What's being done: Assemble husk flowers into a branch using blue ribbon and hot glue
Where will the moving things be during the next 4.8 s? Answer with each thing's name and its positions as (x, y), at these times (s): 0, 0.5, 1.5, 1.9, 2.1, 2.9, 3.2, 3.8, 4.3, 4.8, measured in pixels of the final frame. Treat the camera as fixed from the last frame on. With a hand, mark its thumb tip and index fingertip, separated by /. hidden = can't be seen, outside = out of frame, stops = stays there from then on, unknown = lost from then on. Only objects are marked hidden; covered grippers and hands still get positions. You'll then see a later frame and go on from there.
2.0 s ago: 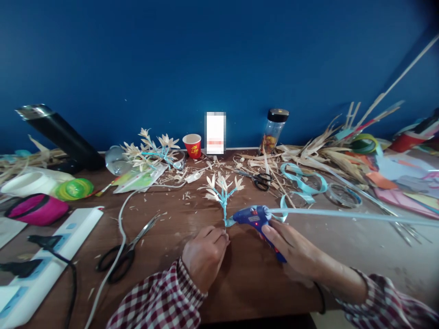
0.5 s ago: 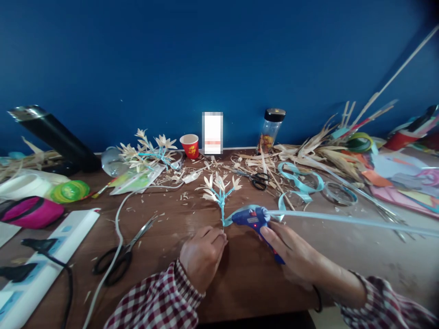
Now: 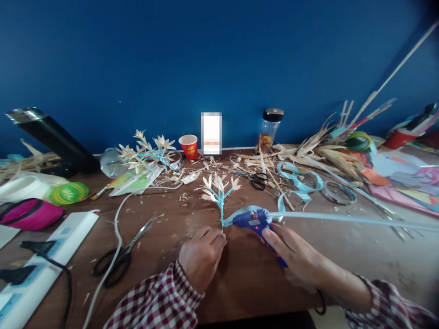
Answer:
blue hot glue gun: (259, 220) (277, 219) (354, 202) stops
husk flower branch with blue stem: (221, 196) (222, 197) (224, 197) (224, 195) (222, 185) (216, 180) (214, 182) (223, 185) stops
left hand: (224, 241)/(226, 240) (223, 240)/(225, 240) (221, 207)/(215, 215) (224, 207)/(220, 215) (225, 196)/(222, 202) (225, 196)/(225, 193) (225, 196)/(224, 193) (232, 201)/(230, 200) (231, 202)/(229, 204) (233, 203)/(228, 206)
right hand: (269, 232)/(258, 227) (283, 229)/(279, 237) (365, 213)/(368, 200) (317, 232)/(315, 233) (251, 245)/(248, 252) (247, 199)/(237, 201) (248, 198)/(237, 200) (249, 201)/(239, 203) (244, 204)/(235, 206) (242, 207)/(235, 208)

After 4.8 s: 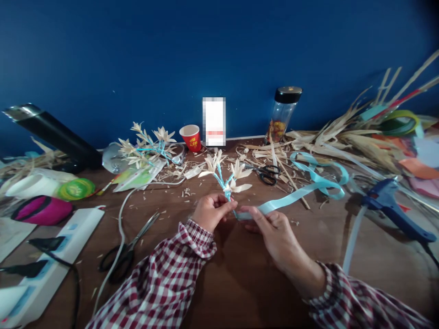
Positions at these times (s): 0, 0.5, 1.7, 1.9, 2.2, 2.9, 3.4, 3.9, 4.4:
left hand: (238, 202)/(233, 204) (238, 203)/(229, 205) (240, 204)/(238, 203) (241, 205)/(238, 203) (241, 204)/(237, 203) (241, 203)/(236, 202) (241, 201)/(238, 198) (240, 202)/(238, 198) (247, 210)/(244, 193)
right hand: (248, 208)/(240, 208) (246, 209)/(238, 210) (248, 208)/(240, 211) (248, 208)/(239, 211) (248, 208)/(239, 211) (248, 209)/(242, 208) (241, 219)/(242, 213) (243, 216)/(245, 215) (244, 214)/(247, 212)

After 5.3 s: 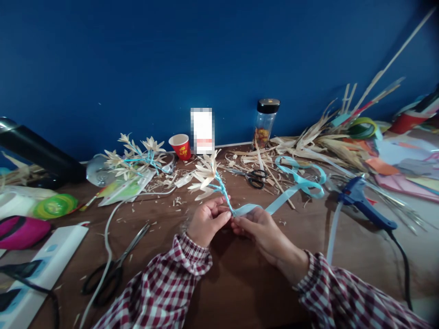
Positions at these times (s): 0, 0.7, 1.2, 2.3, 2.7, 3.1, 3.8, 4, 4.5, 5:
husk flower branch with blue stem: (219, 185) (216, 187) hidden (207, 194) (206, 193) (211, 194) (215, 187) (217, 186) (219, 188) (222, 184)
right hand: (233, 218)/(236, 218) (232, 221)/(237, 221) (232, 219)/(238, 220) (239, 213)/(236, 219) (236, 218)/(236, 225) (236, 224)/(235, 229) (230, 222)/(237, 223) (235, 215)/(240, 222) (232, 222)/(238, 227) (236, 217)/(243, 221)

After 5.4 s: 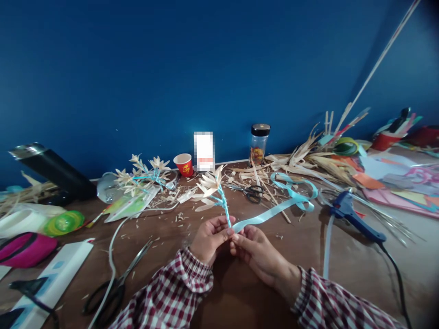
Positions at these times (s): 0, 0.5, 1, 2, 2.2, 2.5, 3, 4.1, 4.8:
left hand: (236, 229)/(233, 221) (235, 229)/(232, 220) (237, 230)/(230, 220) (232, 231)/(228, 227) (233, 234)/(229, 228) (231, 227)/(232, 227) (233, 231)/(231, 231) (234, 230)/(232, 229) (236, 230)/(229, 230)
right hand: (233, 235)/(236, 235) (232, 234)/(235, 232) (232, 238)/(241, 234) (238, 225)/(233, 226) (235, 231)/(234, 238) (235, 232)/(237, 239) (236, 231)/(239, 242) (237, 241)/(236, 244) (236, 242)/(235, 244)

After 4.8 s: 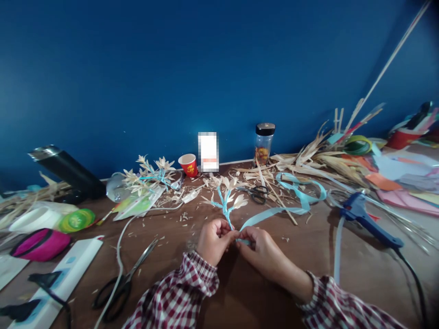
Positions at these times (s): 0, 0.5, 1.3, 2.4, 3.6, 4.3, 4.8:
husk flower branch with blue stem: (224, 204) (228, 206) (235, 198) (229, 200) (235, 198) (231, 198) (229, 200)
left hand: (240, 231)/(233, 231) (242, 231)/(235, 233) (239, 230)/(240, 225) (239, 230)/(234, 225) (240, 231)/(239, 223) (237, 230)/(235, 224) (237, 231)/(235, 223)
right hand: (239, 243)/(239, 246) (236, 242)/(236, 247) (237, 234)/(239, 243) (239, 236)/(240, 246) (238, 232)/(242, 244) (241, 229)/(240, 246) (241, 233)/(246, 240)

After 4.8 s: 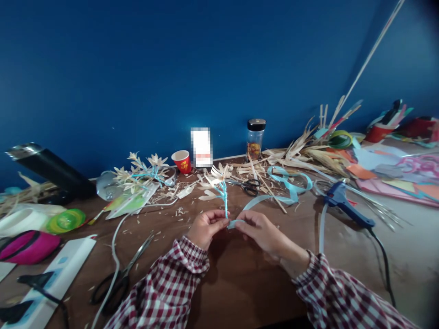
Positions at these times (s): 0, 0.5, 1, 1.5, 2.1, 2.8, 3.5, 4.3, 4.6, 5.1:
husk flower branch with blue stem: (224, 192) (223, 190) (217, 191) (221, 191) (225, 193) (217, 192) (209, 189) (210, 208) (215, 207) (211, 218)
left hand: (232, 220)/(229, 214) (233, 219)/(228, 215) (230, 216)/(222, 214) (231, 219)/(226, 216) (234, 222)/(228, 219) (232, 216)/(224, 213) (223, 215)/(216, 209) (225, 245)/(218, 239) (225, 240)/(220, 233) (218, 238)/(216, 241)
right hand: (235, 222)/(240, 228) (238, 217)/(241, 223) (258, 203)/(256, 200) (233, 218)/(234, 226) (237, 221)/(237, 222) (240, 219)/(238, 219) (372, 224)/(363, 220) (228, 240)/(230, 250) (232, 240)/(233, 247) (235, 239)/(234, 240)

